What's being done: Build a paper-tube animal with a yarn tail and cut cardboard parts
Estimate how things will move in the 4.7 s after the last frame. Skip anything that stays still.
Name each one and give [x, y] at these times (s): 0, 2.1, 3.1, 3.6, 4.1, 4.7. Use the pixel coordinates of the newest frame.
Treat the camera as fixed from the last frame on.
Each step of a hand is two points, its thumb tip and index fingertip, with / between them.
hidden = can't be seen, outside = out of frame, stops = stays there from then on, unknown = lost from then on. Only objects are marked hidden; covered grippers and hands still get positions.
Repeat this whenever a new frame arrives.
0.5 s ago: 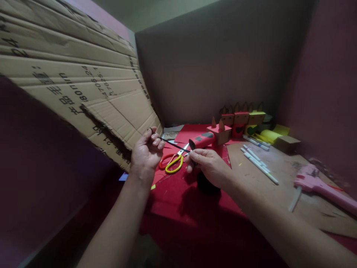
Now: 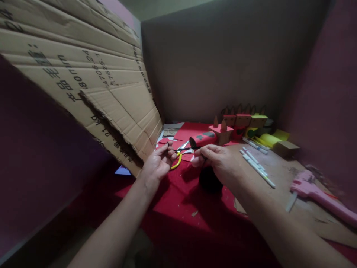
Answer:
scissors with red and yellow handles: [178, 155] [177, 173] [179, 169] hidden hidden [158, 174]
bundle of black yarn strands: [186, 149] [219, 155] [221, 157] [226, 150] [239, 147] [236, 185]
left hand: [168, 146]/[172, 144] [166, 179]/[173, 174] [166, 172]/[169, 173] unknown
right hand: [201, 148]/[198, 154] [221, 146]/[216, 150] [222, 148]/[217, 153] [225, 144]/[221, 146] [252, 147]/[248, 153] [250, 183]/[251, 202]

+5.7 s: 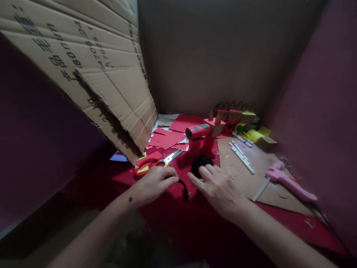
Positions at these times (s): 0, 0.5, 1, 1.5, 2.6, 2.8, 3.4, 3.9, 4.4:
bundle of black yarn strands: [182, 185] [178, 173] [177, 165] [177, 164] [207, 145] [208, 147] [216, 145] [209, 143] [211, 143]
left hand: [179, 179]/[172, 187] [175, 168]/[171, 176] [175, 162]/[171, 170] [176, 161]/[172, 168] [205, 139]/[206, 147] [204, 139]/[204, 146] [206, 143]/[207, 141] [205, 148]/[204, 142] [203, 142]/[200, 143]
right hand: [200, 182]/[191, 178] [199, 172]/[189, 172] [199, 164]/[193, 168] [198, 163]/[198, 169] [199, 147]/[202, 151] [204, 144]/[203, 144] [210, 145]/[207, 144] [210, 143]/[206, 142] [208, 143]/[204, 142]

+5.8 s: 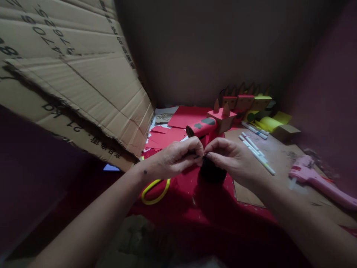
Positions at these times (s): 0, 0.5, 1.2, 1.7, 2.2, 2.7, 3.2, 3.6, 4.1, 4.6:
bundle of black yarn strands: [202, 156] [199, 162] [196, 164] [197, 172] [200, 174] [202, 175] [203, 171] [200, 172] [198, 166] [202, 161]
left hand: [199, 159]/[202, 160] [199, 166]/[204, 169] [196, 167]/[197, 168] [193, 174]/[195, 176] [195, 176]/[198, 178] [194, 181]/[199, 184] [201, 172]/[204, 173] [211, 175]/[213, 166] [200, 176]/[205, 163] [202, 156]/[209, 160]
right hand: [207, 154]/[207, 154] [211, 159]/[211, 153] [229, 140]/[224, 140] [235, 149]/[226, 144] [217, 181]/[199, 176] [211, 175]/[206, 176] [207, 176]/[208, 168] [210, 164]/[213, 169] [215, 148]/[220, 153] [203, 151]/[209, 155]

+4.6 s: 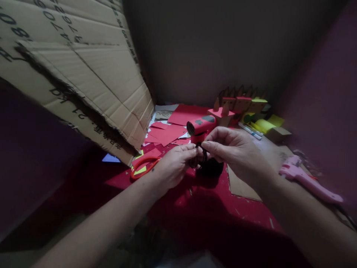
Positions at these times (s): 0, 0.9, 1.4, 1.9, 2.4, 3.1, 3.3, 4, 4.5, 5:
bundle of black yarn strands: [202, 153] [202, 168] [203, 163] [200, 164] [196, 163] [203, 171] [205, 176] [211, 167] [213, 177] [216, 181]
left hand: [202, 150]/[208, 153] [203, 160]/[213, 165] [211, 161]/[215, 171] [205, 167]/[200, 181] [197, 167]/[194, 177] [210, 166]/[212, 161] [212, 164]/[213, 168] [209, 157]/[205, 162] [212, 172]/[208, 171] [214, 175]/[211, 179]
right hand: [203, 142]/[209, 147] [203, 142]/[208, 146] [204, 142]/[209, 146] [217, 136]/[224, 141] [213, 143]/[219, 150] [205, 154]/[211, 161] [206, 153]/[212, 160] [218, 154]/[213, 161] [216, 166]/[214, 169] [221, 172]/[220, 175]

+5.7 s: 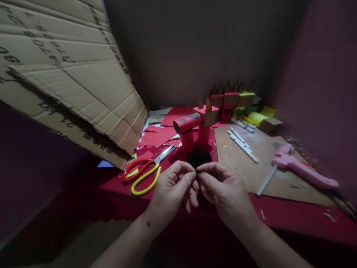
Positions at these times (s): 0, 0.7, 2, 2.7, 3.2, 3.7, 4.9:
bundle of black yarn strands: [198, 181] [199, 184] [196, 180] [196, 184] [199, 183] [201, 182] [202, 191]
left hand: [197, 173]/[195, 175] [199, 175]/[198, 178] [196, 173]/[195, 179] [196, 175]/[196, 180] [198, 173]/[193, 168] [201, 177]/[196, 178] [206, 184]/[203, 185]
right hand: [198, 173]/[201, 171] [199, 176]/[208, 163] [198, 179]/[198, 183] [198, 177]/[197, 174] [203, 175]/[203, 168] [207, 184]/[207, 182] [208, 188]/[211, 190]

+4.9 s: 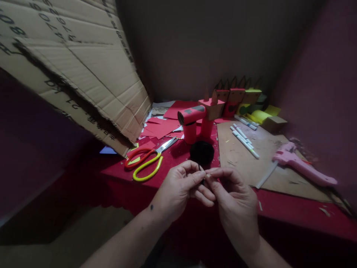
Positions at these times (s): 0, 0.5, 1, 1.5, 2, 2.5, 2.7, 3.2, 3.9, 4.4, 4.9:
bundle of black yarn strands: [204, 179] [204, 179] [199, 183] [203, 183] [202, 180] [199, 173] [199, 172] [195, 165] [199, 156] [201, 150] [197, 148]
left hand: [208, 172]/[204, 173] [201, 163]/[199, 167] [191, 164]/[192, 167] [189, 161]/[188, 162] [192, 154]/[187, 158] [195, 150]/[191, 153] [197, 149]/[195, 151] [194, 147]/[191, 149] [195, 137]/[196, 140] [192, 134]/[193, 136] [196, 133]/[197, 133]
right hand: [209, 176]/[213, 178] [211, 172]/[217, 173] [221, 180]/[220, 177] [222, 176]/[224, 190] [221, 162]/[220, 171] [209, 170]/[208, 179] [210, 164]/[211, 175] [205, 155]/[208, 166] [200, 161]/[194, 144] [199, 151]/[198, 153] [201, 149]/[202, 146]

